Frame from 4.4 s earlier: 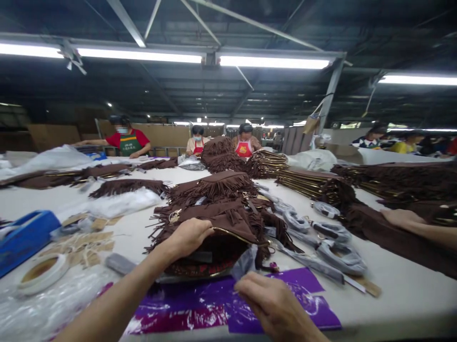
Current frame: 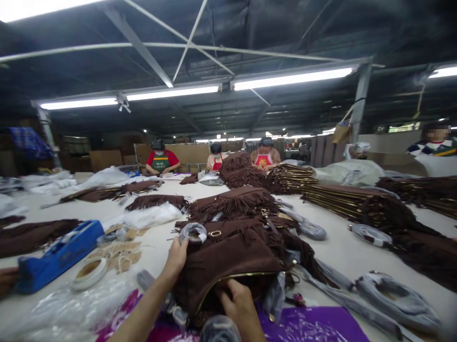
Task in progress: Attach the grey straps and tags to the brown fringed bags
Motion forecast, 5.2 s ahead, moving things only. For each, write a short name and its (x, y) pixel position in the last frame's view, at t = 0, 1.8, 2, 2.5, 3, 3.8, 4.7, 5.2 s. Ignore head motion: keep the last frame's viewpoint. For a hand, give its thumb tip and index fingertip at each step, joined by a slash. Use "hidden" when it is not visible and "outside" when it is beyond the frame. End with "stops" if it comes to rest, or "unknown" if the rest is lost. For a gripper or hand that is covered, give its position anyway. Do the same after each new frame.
brown fringed bag: (228, 271) (229, 263) (230, 263) (232, 262) (236, 262) (238, 262) (231, 261) (233, 259)
coiled grey strap: (193, 233) (182, 240) (178, 245) (195, 247) (194, 247) (189, 263) (172, 267) (176, 269)
left hand: (184, 238)/(181, 232) (209, 241)/(209, 232) (200, 240)/(203, 238) (202, 256)/(205, 257) (200, 257)/(205, 258) (207, 259)/(216, 263) (198, 265)/(206, 267) (199, 257)/(207, 245)

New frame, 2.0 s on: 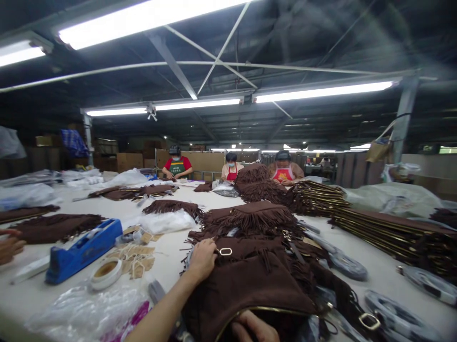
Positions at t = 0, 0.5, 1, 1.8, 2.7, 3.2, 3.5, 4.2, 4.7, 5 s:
brown fringed bag: (249, 290) (253, 291) (257, 291) (260, 291) (253, 289) (255, 287) (255, 284) (252, 286) (257, 284) (250, 279)
coiled grey strap: (192, 257) (212, 264) (210, 264) (205, 281) (186, 283) (190, 285) (188, 287) (189, 338) (198, 294) (195, 295)
left hand: (215, 256)/(219, 254) (219, 276)/(223, 278) (217, 277)/(222, 280) (224, 281)/(234, 287) (214, 286)/(222, 290) (215, 276)/(224, 264) (214, 280)/(224, 262) (215, 271)/(219, 284) (239, 299)/(238, 319) (234, 290)/(236, 309)

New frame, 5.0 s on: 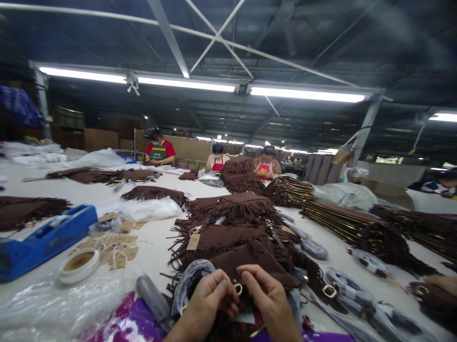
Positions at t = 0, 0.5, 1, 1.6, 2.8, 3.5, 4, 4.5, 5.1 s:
brown fringed bag: (246, 266) (243, 271) (245, 275) (247, 278) (252, 276) (243, 271) (232, 266) (225, 261) (224, 270)
coiled grey strap: (191, 285) (190, 287) (196, 285) (198, 288) (195, 292) outside hidden hidden hidden
left hand: (233, 278)/(231, 294) (225, 272)/(225, 283) (235, 295)/(238, 306) (234, 303)/(231, 324) (235, 323)/(245, 322) (221, 277)/(224, 288) (228, 280)/(230, 292) (226, 297)/(227, 304) (212, 341)/outside
right hand: (243, 274)/(238, 275) (243, 284)/(239, 278) (245, 294)/(242, 301) (245, 299)/(243, 308) (208, 282)/(205, 265) outside (251, 276)/(247, 268) unknown

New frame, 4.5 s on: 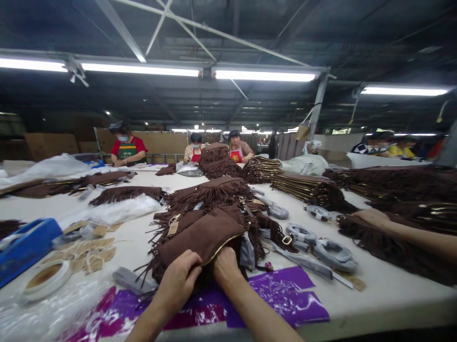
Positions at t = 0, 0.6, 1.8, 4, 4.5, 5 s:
brown fringed bag: (202, 239) (203, 247) (205, 248) (184, 237) stops
brown paper tag with string: (356, 282) (356, 282) hidden (360, 273) (402, 257) (362, 229)
left hand: (200, 266)/(202, 271) (188, 301)/(198, 310) (204, 271)/(210, 269) unknown

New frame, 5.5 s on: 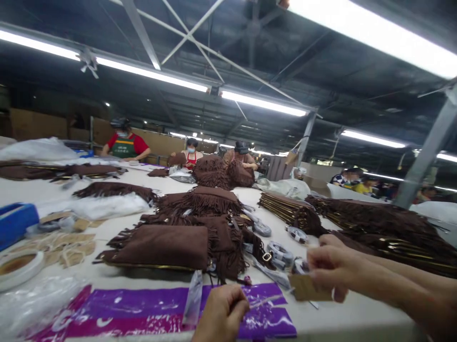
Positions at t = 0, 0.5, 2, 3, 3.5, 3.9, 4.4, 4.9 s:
brown fringed bag: (164, 247) (164, 247) (153, 263) (149, 270) (147, 271) (148, 272) (147, 271) (149, 265)
brown paper tag with string: (309, 287) hidden (222, 284) (225, 279) (223, 277) (226, 276) (221, 275) hidden
left hand: (250, 302)/(243, 312) (217, 308)/(223, 311) (210, 259)/(205, 258) (210, 237)/(203, 245) (211, 238)/(203, 245) (211, 237)/(203, 245) (209, 249)/(207, 250) (199, 239)/(203, 225)
right hand: (302, 270)/(312, 270) (222, 318)/(225, 327) (219, 256)/(220, 259) (214, 252)/(215, 259) (211, 252)/(210, 258) (213, 253)/(212, 259) (210, 255)/(209, 262) (211, 245)/(209, 252)

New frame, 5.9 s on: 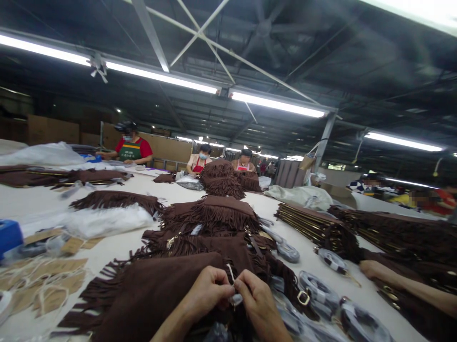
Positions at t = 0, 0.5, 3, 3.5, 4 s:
brown fringed bag: (161, 294) (162, 294) (218, 212) (232, 210) (231, 216)
brown fringed bag: (218, 247) (218, 247) (218, 247) (218, 247) (243, 292)
left hand: (233, 291)/(228, 295) (221, 272)/(220, 274) (176, 221)/(182, 211) (202, 205)/(204, 207) (237, 313)/(244, 301)
right hand: (236, 278)/(240, 293) (259, 305)/(245, 274) unknown

